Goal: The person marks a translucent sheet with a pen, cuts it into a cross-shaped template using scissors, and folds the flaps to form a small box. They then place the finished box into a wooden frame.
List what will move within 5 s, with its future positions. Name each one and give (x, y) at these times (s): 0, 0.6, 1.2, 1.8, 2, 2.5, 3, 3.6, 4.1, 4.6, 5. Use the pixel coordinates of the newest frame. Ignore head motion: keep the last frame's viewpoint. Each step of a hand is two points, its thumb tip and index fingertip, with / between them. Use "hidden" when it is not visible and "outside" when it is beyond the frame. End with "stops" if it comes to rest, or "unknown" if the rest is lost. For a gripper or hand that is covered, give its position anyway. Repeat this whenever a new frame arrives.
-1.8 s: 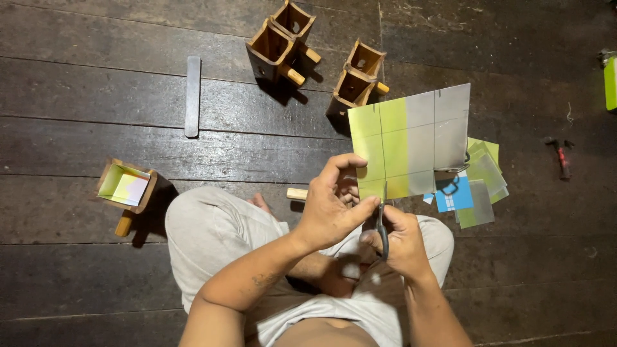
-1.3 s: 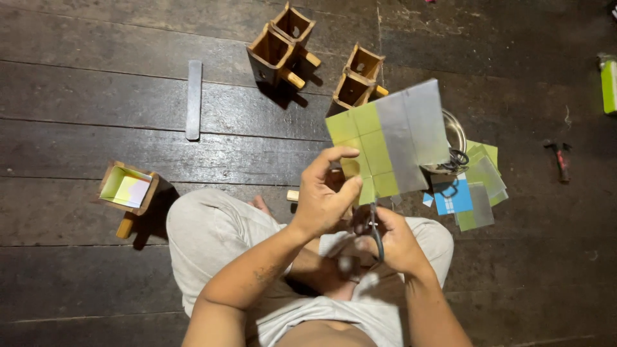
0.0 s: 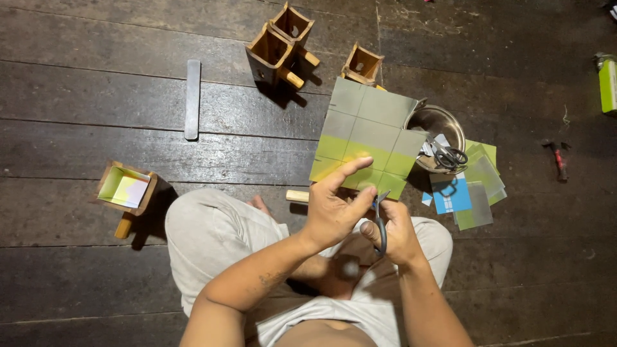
green and grey translucent sheet: (368, 138) (368, 138) (362, 137) (377, 145) (384, 145) (405, 144) (403, 146) (406, 148) (408, 145) stops
black-handled scissors: (379, 218) (380, 216) (376, 213) (401, 210) (448, 203) (466, 201) (379, 212) (382, 216) (383, 216) stops
left hand: (377, 194)/(374, 163) (375, 192)/(371, 159) (373, 191)/(365, 156) (373, 188)/(356, 154) (384, 195)/(359, 152) (365, 182)/(369, 155) (369, 188)/(369, 159) (374, 191)/(373, 163) stops
right hand: (360, 227)/(357, 209) (355, 230)/(359, 221) (350, 229)/(359, 220) (377, 217)/(403, 194) (409, 191)/(446, 174) (452, 190)/(457, 181) (357, 223)/(355, 206) (357, 227)/(355, 211) (361, 225)/(362, 215) (357, 228)/(364, 220) (356, 226)/(365, 223)

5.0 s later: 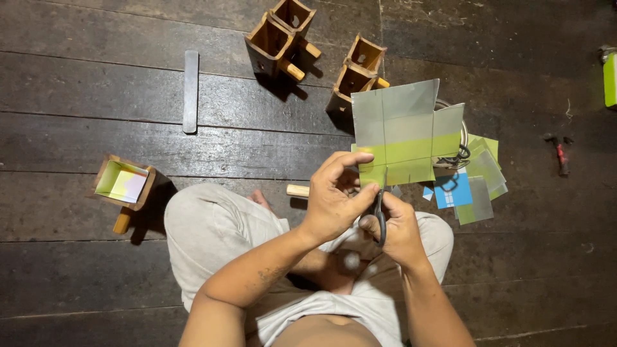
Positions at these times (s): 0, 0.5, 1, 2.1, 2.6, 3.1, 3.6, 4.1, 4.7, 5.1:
green and grey translucent sheet: (407, 136) (403, 135) (364, 135) (371, 136) (371, 135) (377, 133) (376, 133) (415, 149) (404, 135) (405, 138)
black-handled scissors: (381, 206) (378, 205) (364, 214) (378, 211) (378, 210) (380, 204) (380, 209) (474, 179) (376, 210) (377, 208)
left hand: (377, 186)/(372, 156) (372, 182)/(369, 157) (365, 166)/(360, 142) (377, 183)/(370, 147) (375, 183)/(367, 146) (376, 185)/(366, 145) (379, 190)/(349, 140) (370, 181)/(368, 155) stops
right hand: (355, 222)/(364, 218) (354, 220)/(363, 214) (341, 233)/(345, 213) (356, 224)/(359, 199) (356, 226)/(360, 210) (349, 225)/(361, 214) (361, 222)/(369, 208) (433, 170)/(462, 162) (354, 228)/(356, 202) (354, 225)/(352, 202)

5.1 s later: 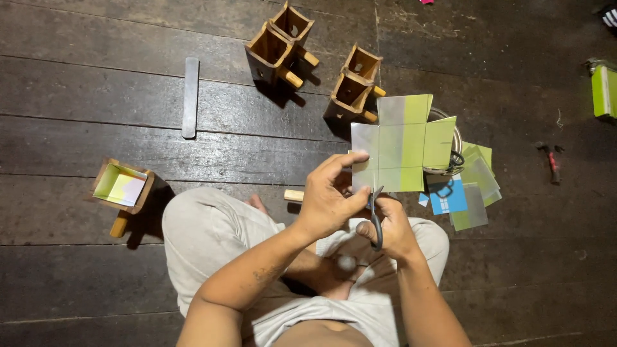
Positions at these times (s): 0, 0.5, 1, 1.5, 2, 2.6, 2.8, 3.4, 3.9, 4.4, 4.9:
green and grey translucent sheet: (401, 146) (405, 149) (405, 147) (403, 145) (360, 131) (362, 130) (365, 133) (369, 133) (365, 133) (360, 132) (379, 151)
black-handled scissors: (374, 214) (370, 214) (369, 208) (373, 207) (374, 219) (358, 186) (347, 183) (334, 188) (330, 179) (334, 178) hidden
left hand: (366, 190)/(366, 158) (369, 193)/(369, 160) (369, 194)/(369, 161) (371, 194)/(368, 162) (356, 167)/(354, 149) (368, 173)/(360, 148) (369, 177)/(361, 149) (372, 180)/(363, 149) (370, 179)/(362, 150) (366, 179)/(357, 148) (370, 182)/(351, 144)
right hand: (351, 231)/(349, 208) (358, 230)/(359, 217) (352, 230)/(358, 221) (347, 227)/(359, 223) (344, 242)/(342, 216) (349, 216)/(349, 200) (346, 217)/(347, 200) (354, 219)/(355, 211) (345, 220)/(355, 217) (337, 215)/(349, 213) (385, 184)/(433, 176)

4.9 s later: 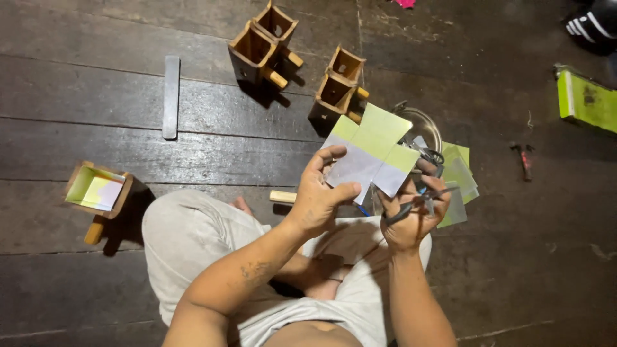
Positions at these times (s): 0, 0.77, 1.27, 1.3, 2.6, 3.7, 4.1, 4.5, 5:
green and grey translucent sheet: (371, 156) (336, 125) (313, 122) (315, 122) (331, 139) (362, 172) (370, 182) stops
black-handled scissors: hidden (410, 164) (358, 212) (356, 211) (352, 216) hidden hidden hidden hidden
left hand: (363, 186)/(344, 149) (327, 153)/(289, 111) (284, 142)/(261, 116) (284, 143)/(262, 119) (313, 159)/(284, 128) (356, 178)/(339, 153) (365, 191)/(353, 160) (367, 194)/(354, 162) (370, 195)/(356, 164)
right hand: (377, 188)/(423, 181) (383, 169)/(417, 158) (358, 213)/(367, 189) (356, 212)/(367, 190) unknown

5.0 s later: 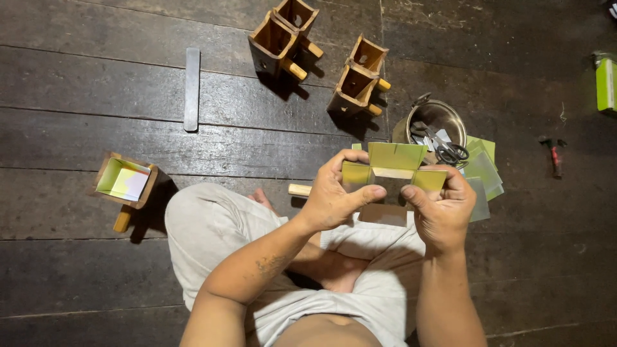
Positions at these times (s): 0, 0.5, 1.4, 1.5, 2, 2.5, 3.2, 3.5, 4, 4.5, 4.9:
green and grey translucent sheet: (392, 181) (392, 184) (395, 188) (395, 188) (396, 188) (396, 189) (394, 194) (393, 199) (389, 207) (380, 193) (396, 182)
left hand: (391, 193)/(377, 159) (388, 195)/(376, 165) (388, 206)/(376, 167) (388, 205)/(376, 167) (389, 207)/(378, 167) (387, 203)/(377, 167) (385, 206)/(378, 163) (380, 209)/(379, 176) (384, 210)/(381, 186) (372, 195)/(363, 126) (391, 195)/(379, 162)
right hand: (401, 189)/(423, 169) (400, 194)/(424, 173) (402, 198)/(426, 175) (402, 198)/(427, 175) (405, 194)/(427, 173) (403, 199)/(427, 177) (406, 205)/(423, 178) (403, 210)/(420, 181) (403, 208)/(411, 197) (394, 201)/(405, 196) (404, 200)/(424, 196)

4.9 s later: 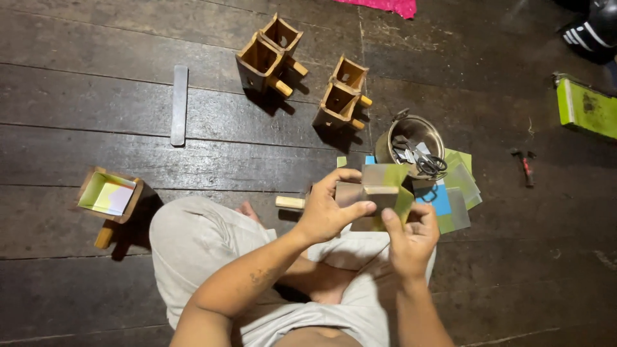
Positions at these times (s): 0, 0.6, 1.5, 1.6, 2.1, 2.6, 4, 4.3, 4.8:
green and grey translucent sheet: (379, 197) (381, 202) (380, 211) (382, 214) (371, 205) (379, 196) (380, 202) (379, 203) (378, 217)
left hand: (374, 209)/(362, 178) (376, 217)/(369, 185) (376, 217)/(375, 190) (371, 217)/(374, 199) (364, 213)/(350, 147) (373, 209)/(363, 174) (373, 216)/(375, 184) (370, 215)/(373, 181) (371, 216)/(373, 198)
right hand: (387, 213)/(405, 209) (387, 210)/(407, 190) (384, 213)/(401, 198) (384, 213)/(400, 205) (382, 211)/(398, 198) (383, 204)/(403, 185) (382, 207)/(402, 182) (382, 206)/(399, 179) (383, 216)/(397, 204)

